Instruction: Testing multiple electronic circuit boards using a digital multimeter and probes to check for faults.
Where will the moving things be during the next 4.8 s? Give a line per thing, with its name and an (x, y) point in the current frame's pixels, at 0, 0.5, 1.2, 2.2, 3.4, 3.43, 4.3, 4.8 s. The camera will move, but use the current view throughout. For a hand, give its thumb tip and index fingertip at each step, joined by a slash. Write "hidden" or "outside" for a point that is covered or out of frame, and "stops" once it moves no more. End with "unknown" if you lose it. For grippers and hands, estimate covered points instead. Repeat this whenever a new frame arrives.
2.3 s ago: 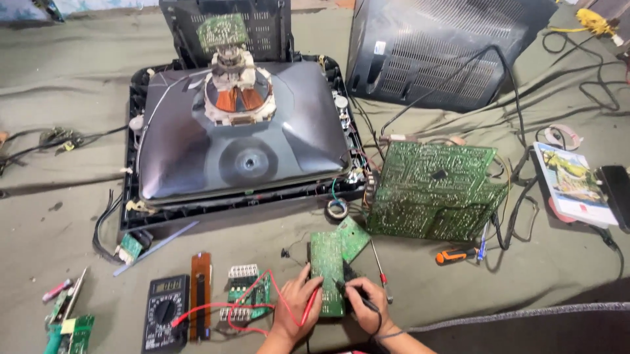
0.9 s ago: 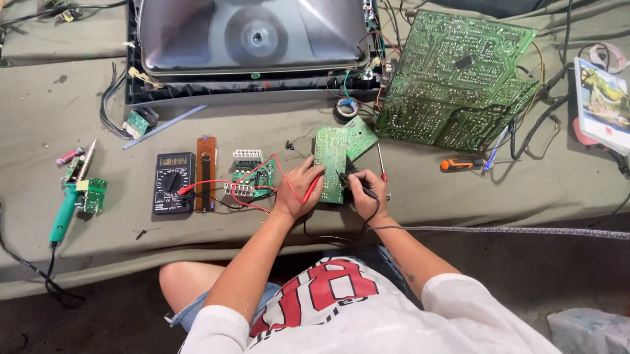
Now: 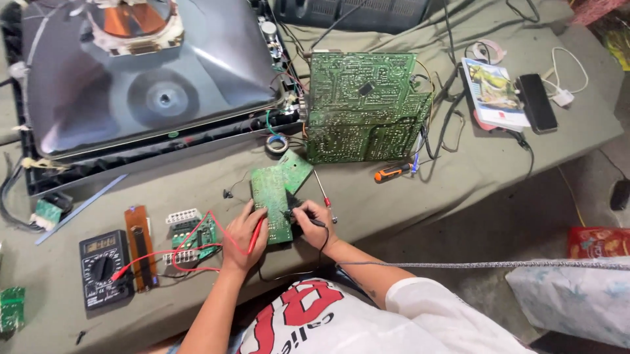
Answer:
red multimeter probe: (256, 235) (256, 239) (271, 247) (261, 236) (258, 235) (258, 233) (248, 217) (244, 229)
black multimeter probe: (312, 219) (322, 223) (302, 215) (308, 210) (316, 216) (315, 215) (305, 230) (305, 236)
narrow rectangular green circuit board: (272, 205) (272, 205) (280, 216) (272, 200) stops
left hand: (265, 221)/(267, 210) (266, 222)/(266, 209) (273, 235)/(274, 224) (264, 210)/(268, 205) (266, 217)/(263, 205) (267, 217)/(263, 205) (226, 219)/(216, 211) (231, 287)/(232, 288)
right hand: (295, 208)/(295, 215) (304, 224)/(299, 218) (302, 229)/(294, 216) (303, 214)/(294, 207) (303, 213)/(296, 208) (303, 213)/(296, 208) (294, 230)/(291, 222) (293, 234)/(290, 225)

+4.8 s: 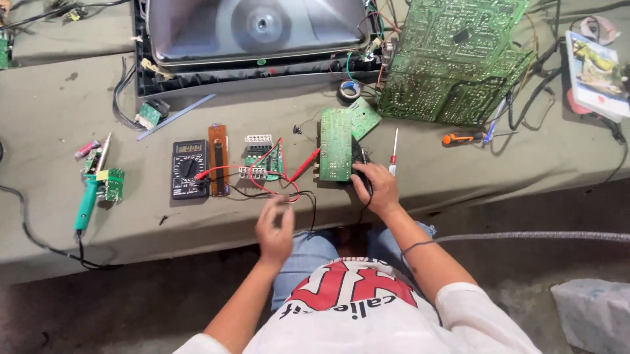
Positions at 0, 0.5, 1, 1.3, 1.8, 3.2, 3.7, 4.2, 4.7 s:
red multimeter probe: (306, 164) (306, 164) (306, 164) (306, 164) (306, 164) (313, 162) (314, 166) (322, 165) (312, 169)
black multimeter probe: (365, 180) (371, 179) (373, 163) (371, 164) (370, 169) (371, 177) (379, 162) (358, 156) (355, 165)
left hand: (290, 210)/(291, 212) (273, 254)/(268, 260) (277, 183)/(270, 194) (279, 186)/(271, 198) (266, 244)/(256, 252) (311, 187)/(306, 173) (305, 176)/(304, 170) (311, 169)/(311, 160) (329, 168)/(331, 162)
right hand: (353, 176)/(353, 167) (360, 177)/(358, 171) (365, 172)/(363, 162) (363, 172)/(362, 164) (358, 174)/(359, 163) (359, 177)/(359, 169) (363, 165)/(363, 158) (338, 162)/(340, 156) (335, 168)/(339, 163)

